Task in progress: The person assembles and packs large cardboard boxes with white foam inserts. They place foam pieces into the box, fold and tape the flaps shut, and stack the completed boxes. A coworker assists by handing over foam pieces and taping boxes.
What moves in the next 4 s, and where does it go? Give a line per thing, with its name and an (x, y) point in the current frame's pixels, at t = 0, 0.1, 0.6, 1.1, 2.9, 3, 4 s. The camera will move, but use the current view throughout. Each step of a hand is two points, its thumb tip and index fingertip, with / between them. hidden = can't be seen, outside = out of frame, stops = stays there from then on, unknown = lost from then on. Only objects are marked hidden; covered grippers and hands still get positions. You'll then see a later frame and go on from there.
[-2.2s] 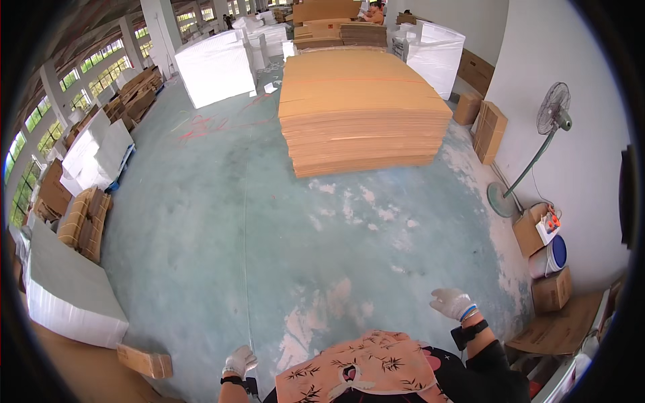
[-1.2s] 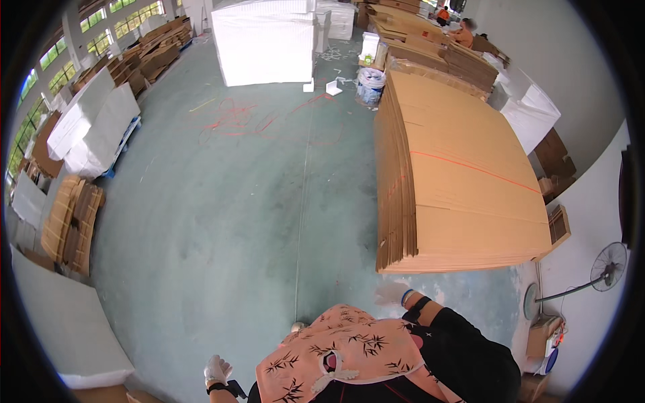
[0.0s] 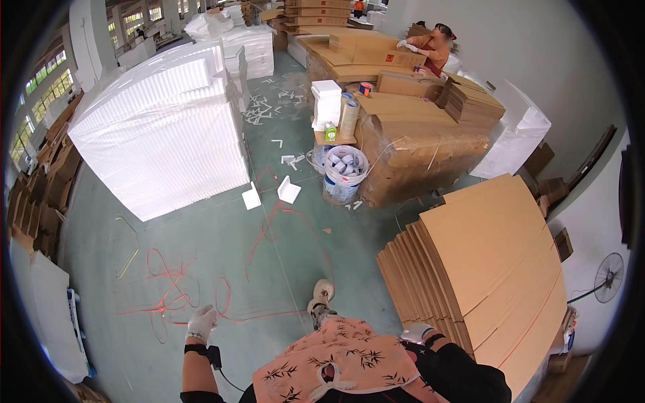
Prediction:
white L-shaped foam corner piece: (251, 197) (251, 197) (251, 197) (251, 197) (301, 87) (305, 85) (356, 64)
white L-shaped foam corner piece: (288, 190) (288, 190) (288, 190) (288, 190) (311, 89) (314, 88) (365, 75)
left hand: (212, 312)/(212, 306) (219, 285)/(218, 281) (213, 264)/(215, 262) (233, 193)/(231, 194) (294, 72)/(304, 83) (296, 71)/(306, 82) (288, 80)/(285, 82)
right hand: (400, 337)/(407, 337) (395, 324)/(401, 323) (311, 179)/(315, 180) (282, 180)/(283, 179) (325, 87)/(338, 82) (325, 83)/(337, 78) (345, 56)/(354, 62)

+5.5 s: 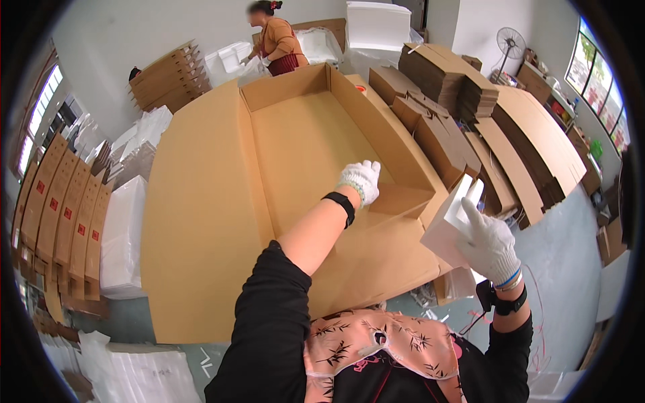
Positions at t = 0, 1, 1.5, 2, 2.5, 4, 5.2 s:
white L-shaped foam corner piece: (447, 227) (355, 170) (351, 173) stops
white L-shaped foam corner piece: (466, 207) (372, 162) (368, 172) stops
large cardboard box with lid flap: (302, 166) (344, 159) (321, 186) (313, 185) (312, 193) (318, 198) (297, 182)
left hand: (373, 190)/(372, 170) (356, 247)/(354, 229) (289, 303)/(291, 301) (261, 293)/(247, 291) (243, 277)/(237, 276) (243, 259)/(243, 264) (241, 292)/(228, 272)
right hand: (465, 241)/(470, 201) (374, 201)/(354, 193) (491, 189)/(495, 181) (473, 188)/(475, 177) (481, 178)/(484, 178) (385, 204)/(384, 205) (511, 182)/(518, 187)

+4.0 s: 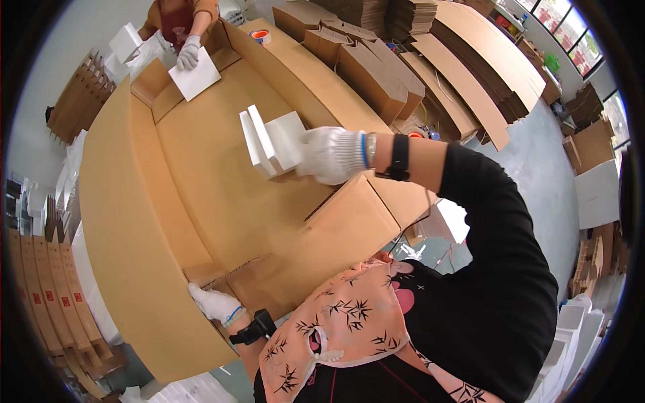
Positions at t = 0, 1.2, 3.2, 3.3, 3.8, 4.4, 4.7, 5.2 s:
white L-shaped foam corner piece: (258, 146) (258, 146) (258, 146) (258, 146) (258, 146) (248, 153) (207, 253) (205, 255)
white L-shaped foam corner piece: (279, 139) (279, 139) (279, 139) (279, 139) (283, 138) (264, 136) (210, 230) (225, 242)
large cardboard box with lid flap: (237, 181) (217, 164) (235, 189) (223, 199) (225, 191) (224, 201) (204, 198) (208, 189)
long cardboard strip: hidden (459, 84) (274, 201) (279, 205) (293, 214) (295, 229) (273, 233) (273, 233)
left hand: (186, 285)/(191, 283) (201, 315)/(179, 302) (203, 290)/(217, 280) (203, 302)/(198, 283) (233, 277)/(221, 254) (235, 281)/(230, 272) (179, 280)/(175, 268) (213, 291)/(207, 278)
right hand: (310, 176)/(310, 175) (467, 102)/(475, 107) (357, 135)/(344, 127) (361, 140)/(349, 136) (258, 139)/(267, 114) (260, 143)/(258, 113) (235, 233)/(222, 216) (220, 221)/(216, 212)

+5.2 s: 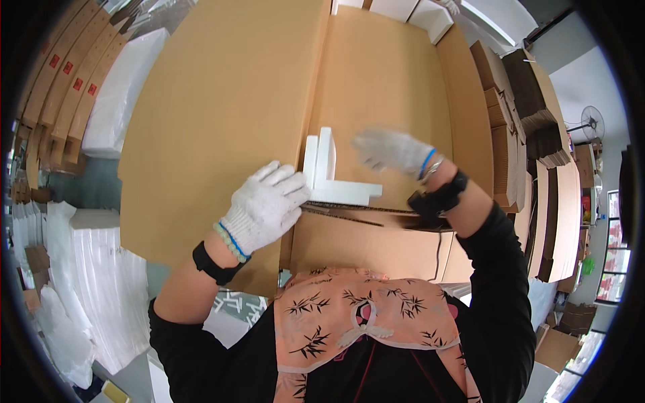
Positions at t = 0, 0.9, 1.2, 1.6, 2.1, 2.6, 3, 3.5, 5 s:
white L-shaped foam corner piece: (335, 176) (341, 170) (441, 172) (475, 200) stops
large cardboard box with lid flap: (358, 121) (371, 86) (370, 100) (391, 110) (400, 106) (400, 107) (394, 104) stops
flat white foam square: (467, 303) (467, 303) (467, 303) (467, 303) (462, 302) (473, 301) (540, 238) (384, 188) (411, 191)
left hand: (296, 211)/(302, 196) (306, 214)/(317, 189) (302, 216)/(316, 188) (285, 208)/(304, 179) (262, 187)/(280, 160) (263, 199)/(278, 171) (260, 216)/(275, 189) (273, 269)/(275, 252) (371, 262)/(374, 219)
right hand: (356, 159)/(347, 145) (334, 157)/(342, 128) (445, 177)/(426, 155) (457, 218)/(472, 203) (442, 319)/(458, 320) (454, 319)/(466, 320) (518, 275)/(533, 272) (418, 200)/(418, 189) (519, 254)/(526, 261)

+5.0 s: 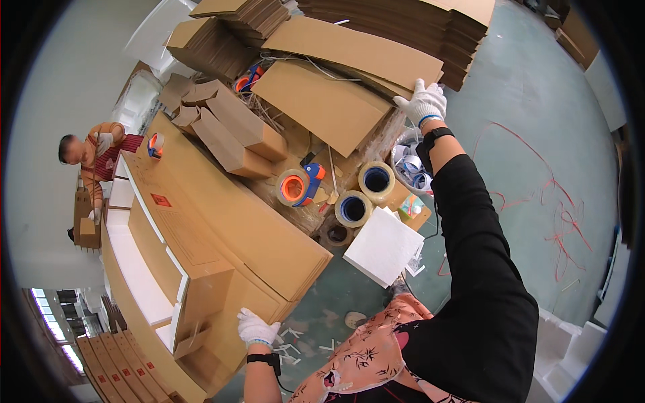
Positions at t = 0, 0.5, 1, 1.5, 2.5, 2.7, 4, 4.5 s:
long cardboard strip: (358, 50) (345, 51) (223, 92) (157, 351) (167, 324) (184, 310) hidden hidden
left hand: (279, 326)/(240, 310) (281, 325)/(241, 309) (278, 322)/(249, 305) (132, 353)/(133, 336) (155, 334)/(151, 325) (180, 324)/(174, 314) outside outside
right hand: (402, 100)/(424, 84) (415, 104)/(413, 94) (418, 96)/(413, 83) (218, 343)/(217, 317) (175, 275)/(157, 258) (196, 279)/(205, 271) outside outside

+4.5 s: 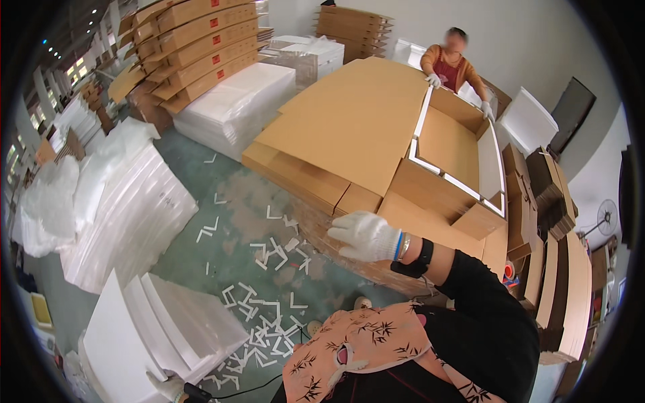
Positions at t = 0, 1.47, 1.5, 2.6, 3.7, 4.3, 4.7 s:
large cardboard box with lid flap: (428, 151) (439, 155) (441, 155) (436, 144) (410, 142) stops
large white foam sheet: (116, 343) (542, 140) (542, 138) (457, 150) (479, 141) hidden hidden
left hand: (147, 372)/(150, 364) (423, 186)/(428, 167) (420, 186)/(424, 168) (383, 182)/(378, 165) (354, 227)/(342, 228) (320, 208)/(317, 208) (293, 211)/(288, 213)
right hand: (347, 249)/(344, 237) (535, 197)/(538, 192) (532, 195)/(534, 190) (426, 201)/(428, 202) (488, 238)/(486, 220) (450, 297)/(456, 283) (420, 257)/(421, 239)

